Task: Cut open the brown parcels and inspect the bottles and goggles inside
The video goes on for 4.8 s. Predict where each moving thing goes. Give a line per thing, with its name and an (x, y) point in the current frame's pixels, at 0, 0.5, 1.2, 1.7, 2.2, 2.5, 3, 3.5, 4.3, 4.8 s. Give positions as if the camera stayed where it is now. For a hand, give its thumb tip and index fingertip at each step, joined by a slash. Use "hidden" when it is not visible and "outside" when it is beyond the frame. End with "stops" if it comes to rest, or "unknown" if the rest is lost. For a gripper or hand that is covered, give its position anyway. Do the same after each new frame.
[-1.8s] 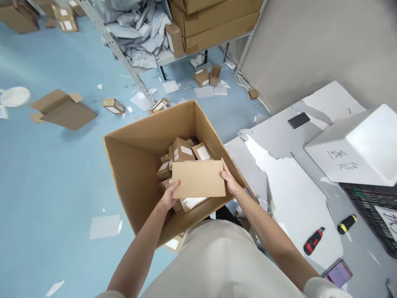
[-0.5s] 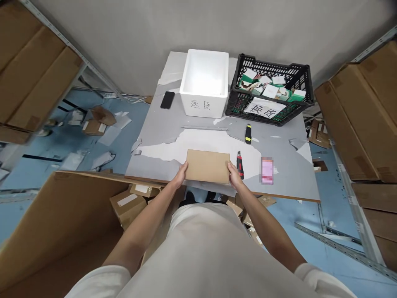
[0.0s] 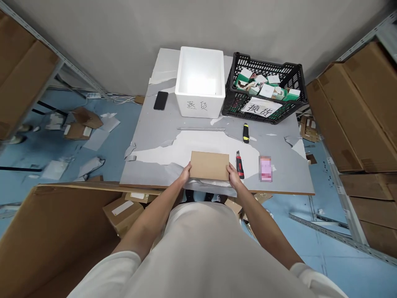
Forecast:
left hand: (192, 164)/(196, 161) (193, 181)/(193, 167) (193, 171)/(192, 165) (191, 176)/(190, 166) (191, 180)/(192, 172) (190, 173)/(190, 169) (190, 162)/(191, 163) (190, 177)/(189, 165) (193, 169)/(190, 160) (186, 172)/(187, 162)
right hand: (227, 166)/(225, 161) (224, 184)/(225, 171) (224, 166)/(226, 172) (227, 170)/(225, 173) (221, 182)/(224, 175) (223, 175)/(226, 173) (224, 162)/(225, 166) (222, 180)/(223, 169) (220, 171)/(224, 166) (227, 173)/(225, 166)

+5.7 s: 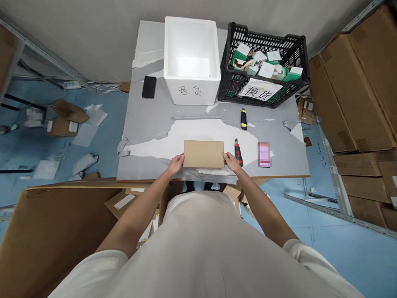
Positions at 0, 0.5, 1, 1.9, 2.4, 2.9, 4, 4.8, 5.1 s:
red and black utility knife: (238, 152) (238, 152) (238, 152) (240, 136) (197, 149) (205, 148) (237, 155) (236, 171) (249, 165)
left hand: (185, 155)/(187, 154) (188, 169)/(188, 161) (190, 157)/(186, 151) (195, 163)/(199, 157) (193, 162)/(199, 157) (192, 161)/(198, 157) (203, 162)/(198, 140) (202, 162)/(199, 139) (200, 152)/(196, 135)
right hand: (224, 154)/(222, 158) (218, 169)/(220, 161) (224, 152)/(224, 157) (237, 145)/(239, 134) (205, 153)/(193, 148) (215, 149)/(201, 148) (241, 159)/(239, 152) (239, 175)/(235, 167) (248, 169)/(247, 167)

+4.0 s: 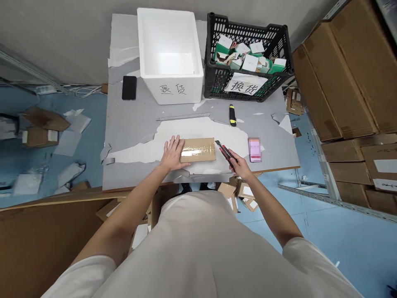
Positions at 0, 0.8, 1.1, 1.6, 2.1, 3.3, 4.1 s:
red and black utility knife: (226, 154) (225, 170) (237, 163) (218, 146) (199, 127) (214, 138) (219, 149)
left hand: (191, 164)/(185, 142) (191, 164)/(186, 141) (188, 154)/(182, 137) (171, 148)/(172, 146) (188, 175)/(184, 165) (170, 152)/(168, 153) (185, 159)/(180, 138)
right hand: (230, 158)/(228, 150) (229, 174)/(226, 166) (237, 167)/(237, 165) (219, 145)/(221, 145) (201, 127)/(202, 125) (218, 137)/(219, 137) (222, 153)/(224, 142)

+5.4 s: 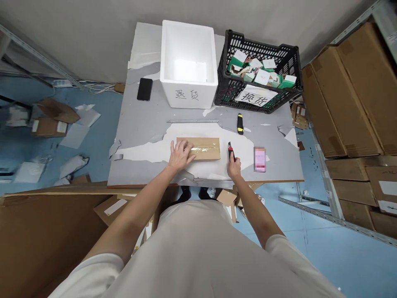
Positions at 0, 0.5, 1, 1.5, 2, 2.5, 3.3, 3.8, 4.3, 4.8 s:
red and black utility knife: (231, 154) (226, 155) (214, 159) stops
left hand: (195, 155)/(193, 146) (193, 161)/(196, 156) (192, 163)/(196, 157) (190, 162)/(187, 143) (178, 161)/(182, 140) (189, 153)/(190, 147) (189, 161)/(174, 141) (192, 157)/(185, 150) (188, 153)/(187, 146) (191, 153)/(189, 148)
right hand: (231, 163)/(232, 153) (226, 163)/(231, 155) (208, 142)/(208, 139) (209, 129)/(213, 120) (205, 158)/(200, 157) (206, 158)/(198, 155) (214, 154)/(217, 141) (200, 154)/(190, 144) (195, 159)/(191, 150) (198, 152)/(194, 149)

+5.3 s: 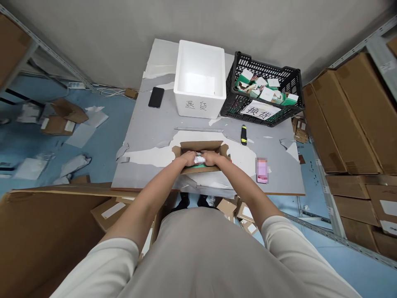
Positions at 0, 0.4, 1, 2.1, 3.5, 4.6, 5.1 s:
small brown cardboard parcel: (200, 157) (200, 157) (200, 157) (201, 161) (206, 139) (210, 148) (210, 148)
crumpled white packing paper: (199, 159) (200, 153) (152, 144) (153, 160) stops
green and white product box: (200, 166) (200, 166) (200, 166) (201, 161) (225, 160) (206, 169) (209, 169)
left hand: (197, 164)/(197, 159) (195, 157)/(199, 149) (149, 150)/(150, 143) (172, 180)/(180, 167) (188, 146)/(191, 148) (205, 170)/(201, 155) (200, 169)/(207, 160)
right hand: (205, 162)/(201, 160) (207, 156)/(203, 152) (157, 148)/(156, 135) (193, 169)/(183, 167) (225, 172)/(230, 156) (206, 178)/(205, 165) (213, 155)/(212, 151)

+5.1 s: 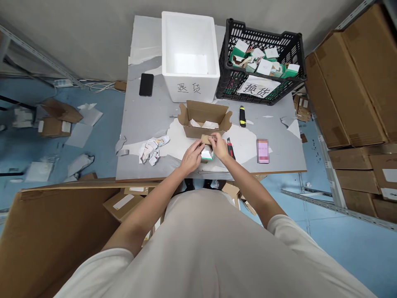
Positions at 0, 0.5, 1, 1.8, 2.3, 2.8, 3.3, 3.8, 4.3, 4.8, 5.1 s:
green and white product box: (207, 152) (207, 155) (205, 155) (204, 156) (202, 156) (201, 142) stops
cream bottle with silver lid: hidden (206, 152) (205, 152) (208, 149) (217, 135) (216, 136) (213, 134) (214, 139) stops
left hand: (199, 154)/(205, 145) (205, 160)/(206, 143) (206, 165)/(205, 145) (207, 165)/(204, 144) (214, 164)/(202, 137) (207, 161)/(211, 149) (212, 161)/(201, 148) (201, 159)/(208, 153) (208, 166)/(203, 154) (196, 158)/(215, 157) (204, 165)/(203, 156)
right hand: (211, 139)/(210, 135) (210, 159)/(210, 150) (201, 155)/(208, 150) (214, 152)/(213, 135) (225, 112)/(227, 105) (227, 109)/(223, 104) (226, 112)/(226, 106) (225, 115)/(222, 110) (231, 115)/(225, 107) (230, 117)/(224, 110) (228, 118)/(225, 110)

